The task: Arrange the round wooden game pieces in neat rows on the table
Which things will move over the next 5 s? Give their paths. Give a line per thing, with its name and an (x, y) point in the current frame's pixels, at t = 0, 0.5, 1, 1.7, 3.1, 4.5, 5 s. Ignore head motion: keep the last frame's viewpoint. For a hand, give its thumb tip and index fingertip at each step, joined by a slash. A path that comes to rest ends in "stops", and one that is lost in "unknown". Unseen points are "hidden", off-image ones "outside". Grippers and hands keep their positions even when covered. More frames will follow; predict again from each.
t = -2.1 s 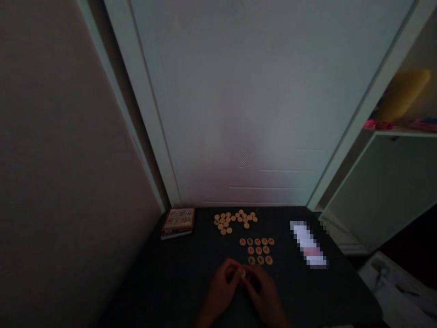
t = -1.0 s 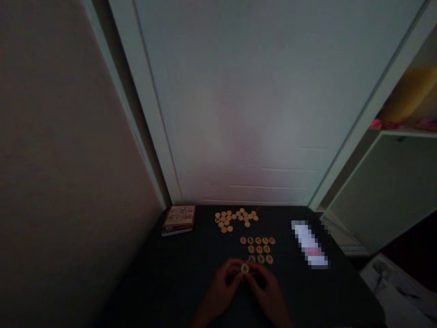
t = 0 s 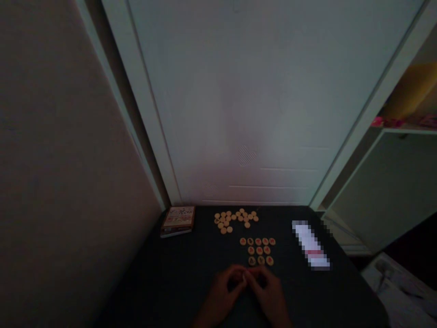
round wooden game piece with dark character: (244, 276) (245, 273) (246, 272) (242, 251) stops
round wooden game piece with dark character: (216, 221) (216, 221) (216, 221) (216, 221) (211, 229) (245, 273) (247, 274)
left hand: (248, 282)/(250, 273) (247, 278)/(249, 271) (248, 277)/(249, 271) (242, 257)/(243, 250) (210, 237)/(214, 230) (248, 278)/(250, 271) (247, 282)/(249, 272)

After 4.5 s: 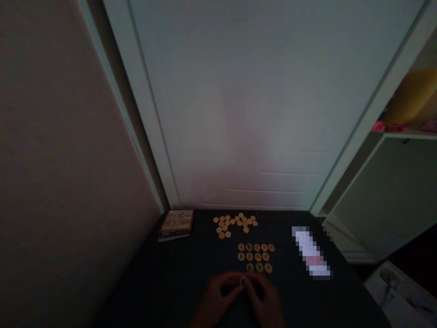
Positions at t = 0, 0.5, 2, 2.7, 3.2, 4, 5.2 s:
left hand: (245, 285)/(247, 278) (244, 289)/(246, 279) (243, 285)/(245, 275) (244, 285)/(247, 277) (244, 289)/(247, 280) (243, 289)/(246, 279) (244, 275)/(245, 276)

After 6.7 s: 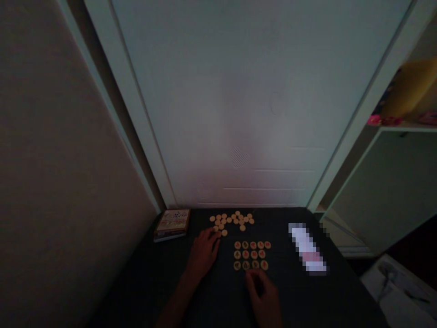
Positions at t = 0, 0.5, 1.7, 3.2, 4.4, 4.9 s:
round wooden game piece with red character: (218, 234) (219, 264) (237, 276) (239, 284) (237, 280) (238, 286)
left hand: (218, 241)/(222, 234) (219, 269)/(224, 265) (239, 281)/(241, 277) (242, 290)/(243, 278) (240, 288)/(243, 276) (241, 289)/(244, 282)
right hand: (247, 274)/(245, 278) (246, 275)/(244, 277) (241, 280)/(239, 277) (242, 279)/(241, 282) (239, 280)/(239, 283) (241, 280)/(240, 286)

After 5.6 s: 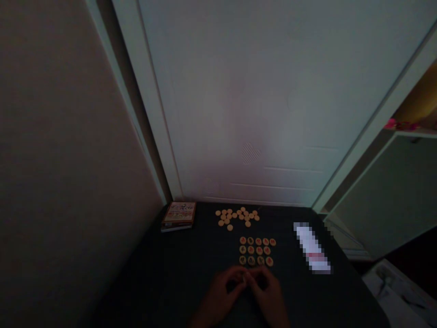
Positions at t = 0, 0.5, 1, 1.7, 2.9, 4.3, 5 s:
round wooden game piece with red character: (244, 277) (245, 274) (245, 278) (240, 265) (235, 240) stops
round wooden game piece with red character: (230, 228) (230, 228) (230, 228) (230, 228) (230, 228) hidden (238, 262)
left hand: (248, 282)/(250, 274) (247, 280)/(248, 270) (247, 283)/(250, 273) (242, 271)/(243, 262) (236, 244)/(239, 243) (226, 247)/(232, 242) (237, 263)/(240, 260)

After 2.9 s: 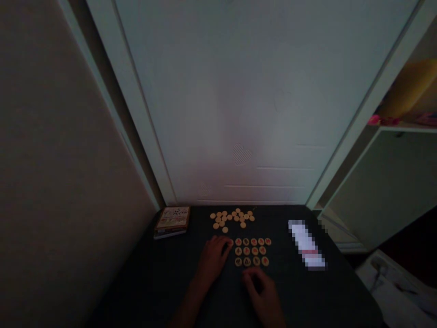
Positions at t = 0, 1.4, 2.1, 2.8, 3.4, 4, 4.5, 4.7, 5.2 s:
round wooden game piece with red character: (225, 230) hidden (233, 265) (238, 277) (238, 274) (240, 275) (238, 277) (239, 275) (239, 281)
left hand: (231, 246)/(234, 245) (221, 250)/(227, 244) (232, 266)/(235, 262) (239, 277)/(243, 275) (240, 277)/(244, 269) (239, 277)/(242, 274) (242, 280)/(243, 275) (241, 279)/(243, 273) (241, 284)/(243, 277)

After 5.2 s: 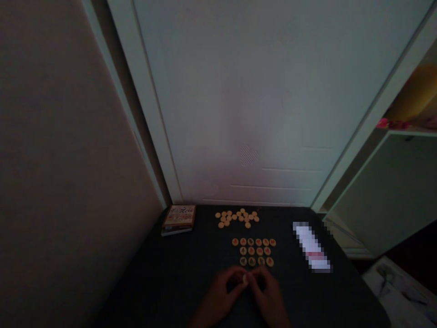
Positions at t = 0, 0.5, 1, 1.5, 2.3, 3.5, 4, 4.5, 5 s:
round wooden game piece with red character: (245, 279) (245, 275) (245, 278) (245, 275) (245, 280) (236, 253) stops
left hand: (247, 283)/(249, 275) (247, 276)/(249, 273) (246, 282)/(248, 275) (247, 277)/(249, 272) (247, 284)/(249, 276) (237, 249)/(237, 251) (235, 250)/(235, 250) (233, 247)/(233, 247) (224, 231)/(224, 226)

